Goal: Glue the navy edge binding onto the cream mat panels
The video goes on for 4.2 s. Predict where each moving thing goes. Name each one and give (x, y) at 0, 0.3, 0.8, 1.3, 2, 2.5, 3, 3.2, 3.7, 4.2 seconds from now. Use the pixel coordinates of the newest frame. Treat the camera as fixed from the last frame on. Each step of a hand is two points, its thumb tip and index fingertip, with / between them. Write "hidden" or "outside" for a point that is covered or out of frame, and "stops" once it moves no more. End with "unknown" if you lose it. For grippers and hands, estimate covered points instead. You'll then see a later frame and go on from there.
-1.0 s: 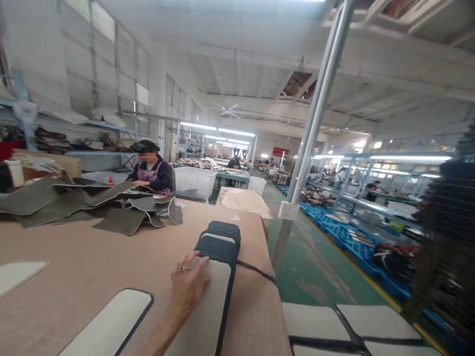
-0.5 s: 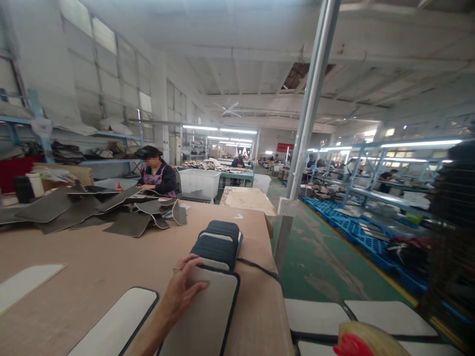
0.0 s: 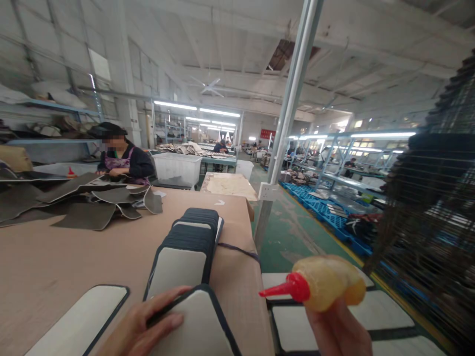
cream mat panel with navy binding: (190, 334) (116, 317) (95, 334) (81, 355) outside outside outside outside outside outside
yellow glue bottle with red nozzle: (324, 282) (303, 276) (271, 297) (291, 310) (305, 301) (288, 318) (285, 322) (284, 326) (284, 334) (290, 325)
left hand: (182, 323)/(189, 306) (191, 334)/(188, 346) outside outside (170, 323)/(150, 336) (171, 305)/(153, 318) (169, 292)/(154, 307) (169, 289)/(157, 305) (164, 282)/(155, 297) (157, 264)/(157, 274)
right hand: (337, 288)/(330, 271) (313, 283)/(303, 241) (284, 293)/(276, 247) (309, 302)/(296, 252) (311, 319)/(309, 270) (296, 338)/(303, 294) (292, 334)/(290, 276) (289, 338)/(289, 278) (281, 341)/(282, 291) (288, 336)/(302, 283)

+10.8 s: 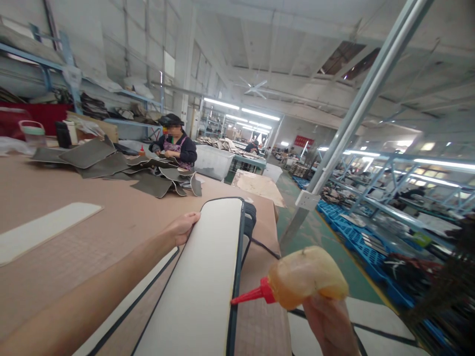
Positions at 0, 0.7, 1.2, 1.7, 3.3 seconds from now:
cream mat panel with navy binding: (204, 282) (193, 285) (187, 283) (181, 282) (193, 258)
yellow glue bottle with red nozzle: (304, 278) (297, 296) (289, 273) (281, 251) (286, 237)
right hand: (312, 285)/(315, 259) (304, 309)/(304, 286) unknown

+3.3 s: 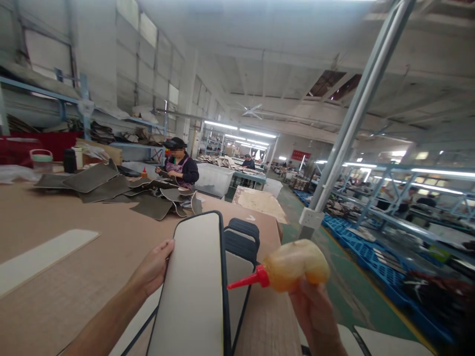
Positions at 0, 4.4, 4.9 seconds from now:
cream mat panel with navy binding: (193, 292) (167, 328) (169, 327)
yellow glue bottle with red nozzle: (293, 266) (333, 308) (337, 317)
left hand: (178, 243)/(178, 244) (197, 270)/(210, 276) (200, 287)/(212, 294)
right hand: (304, 273)/(305, 261) (344, 319)/(336, 275) (348, 324)/(334, 277)

